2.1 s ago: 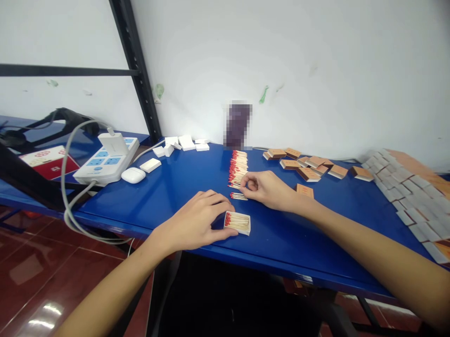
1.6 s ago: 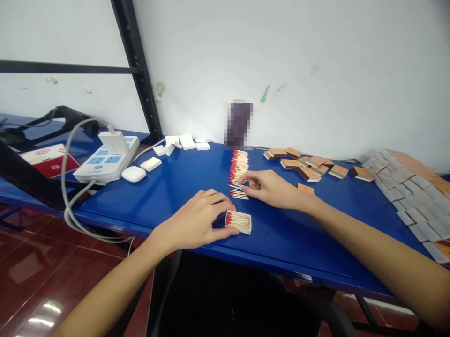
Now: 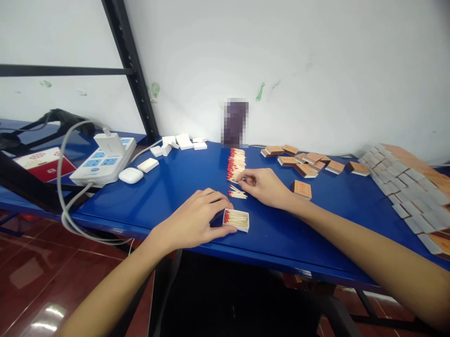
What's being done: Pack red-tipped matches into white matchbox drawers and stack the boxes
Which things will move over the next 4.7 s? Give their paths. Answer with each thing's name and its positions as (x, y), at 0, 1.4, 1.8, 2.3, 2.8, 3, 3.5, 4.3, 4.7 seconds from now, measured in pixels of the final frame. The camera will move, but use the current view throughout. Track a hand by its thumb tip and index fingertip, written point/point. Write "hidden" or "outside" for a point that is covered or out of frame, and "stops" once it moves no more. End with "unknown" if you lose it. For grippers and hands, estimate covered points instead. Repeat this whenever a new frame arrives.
right hand: (239, 182)/(237, 185) (241, 188)/(240, 191) (240, 190)/(239, 193) (235, 194)/(240, 195) (235, 192)/(243, 194) (237, 191)/(243, 194) (237, 191)/(244, 194) (237, 188)/(244, 192) (235, 192)/(243, 192)

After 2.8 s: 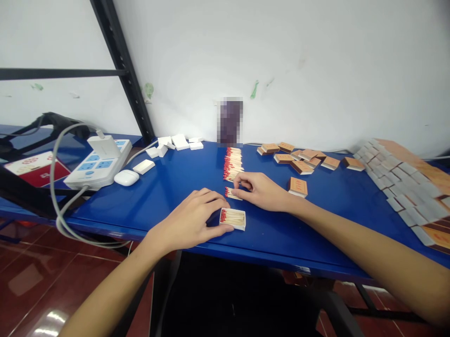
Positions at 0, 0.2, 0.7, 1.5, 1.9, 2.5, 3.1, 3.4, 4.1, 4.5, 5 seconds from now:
right hand: (232, 191)/(239, 193) (233, 191)/(240, 193) (234, 190)/(240, 193) (233, 187)/(241, 191) (232, 191)/(239, 191) (232, 192)/(239, 192) (232, 190)/(241, 193) (232, 189)/(242, 192) (233, 188)/(236, 192) (238, 183)/(234, 185) (236, 182)/(235, 186)

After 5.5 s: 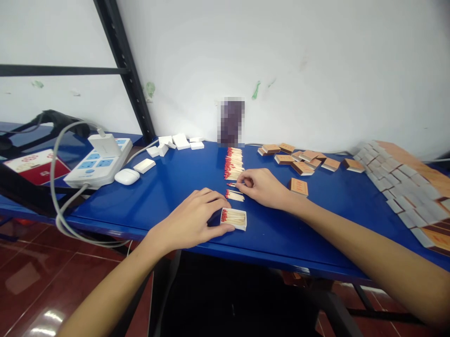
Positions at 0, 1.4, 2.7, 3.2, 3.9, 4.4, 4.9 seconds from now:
bunch of red-tipped matches: (236, 196) (235, 196) (236, 198) (232, 212) (231, 215) hidden hidden
left hand: (235, 228)/(232, 214) (234, 228)/(232, 213) (233, 227)/(232, 214) (232, 227)/(227, 213) (231, 227)/(231, 208) (230, 228)/(231, 218) (225, 220)/(226, 221)
right hand: (238, 185)/(243, 191) (238, 192)/(241, 193) (240, 201)/(241, 200) (237, 215)/(238, 216) (236, 201)/(230, 205) (241, 206)/(244, 212) (252, 185)/(240, 187)

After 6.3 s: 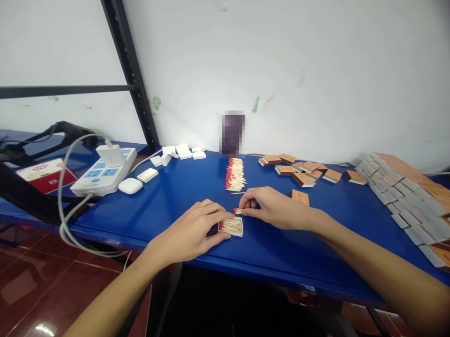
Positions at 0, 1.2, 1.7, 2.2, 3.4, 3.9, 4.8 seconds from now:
small bunch of red-tipped matches: (239, 212) (246, 213) (235, 219) (229, 225) hidden hidden hidden
left hand: (230, 235)/(238, 220) (229, 234)/(240, 209) (229, 235)/(236, 205) (231, 237)/(232, 217) (231, 238)/(227, 230) stops
right hand: (238, 210)/(241, 214) (254, 215)/(253, 218) (242, 221)/(239, 223) (229, 229)/(227, 231) (236, 207)/(241, 212) (239, 193)/(239, 197) (238, 194)/(237, 195)

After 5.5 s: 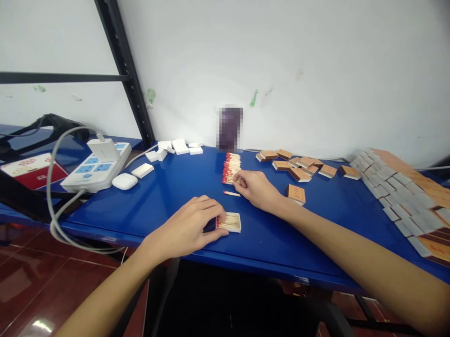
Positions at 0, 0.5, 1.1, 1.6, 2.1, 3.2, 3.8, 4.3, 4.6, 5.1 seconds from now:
few red-tipped matches: (232, 194) (232, 194) (231, 194) (232, 195) (232, 195) (232, 203) (230, 208) (229, 213) (229, 218) (229, 219)
left hand: (228, 232)/(223, 227) (229, 232)/(224, 226) (229, 232)/(224, 227) (229, 232)/(223, 227) (228, 233)/(224, 227) (228, 232)/(223, 227) (228, 232)/(222, 217) (229, 231)/(226, 223) (227, 231)/(222, 219) (227, 231)/(223, 223)
right hand: (236, 183)/(235, 186) (234, 190)/(236, 192) (235, 197)/(235, 198) (237, 200)/(237, 198) (236, 186)/(238, 188) (232, 203)/(240, 207) (233, 210)/(238, 215) (230, 211)/(237, 218) (224, 210)/(229, 216) (233, 214)/(229, 216)

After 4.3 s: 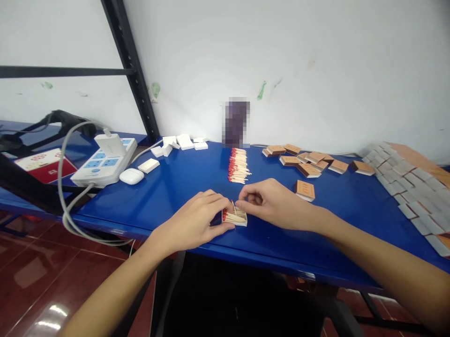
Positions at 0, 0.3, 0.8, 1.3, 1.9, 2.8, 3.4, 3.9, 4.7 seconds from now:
white matchbox drawer: (235, 217) (234, 216) (235, 217) (234, 215) (232, 213) (234, 216) (251, 224) hidden hidden
orange matchbox sleeve: (305, 190) (305, 190) (305, 190) (305, 190) (262, 216) (256, 214) (267, 224) outside outside
left hand: (235, 226)/(232, 218) (233, 226)/(228, 214) (234, 225)/(229, 218) (234, 223)/(240, 214) (230, 219)/(235, 198) (230, 223)/(248, 207) (231, 230)/(244, 203) (229, 226)/(234, 205) (223, 225)/(227, 208)
right hand: (236, 206)/(244, 213) (230, 205)/(235, 211) (239, 209)/(235, 211) (311, 196)/(300, 184) (255, 226)/(255, 218) (255, 225)/(249, 213) (272, 233)/(261, 220) outside (448, 205)/outside

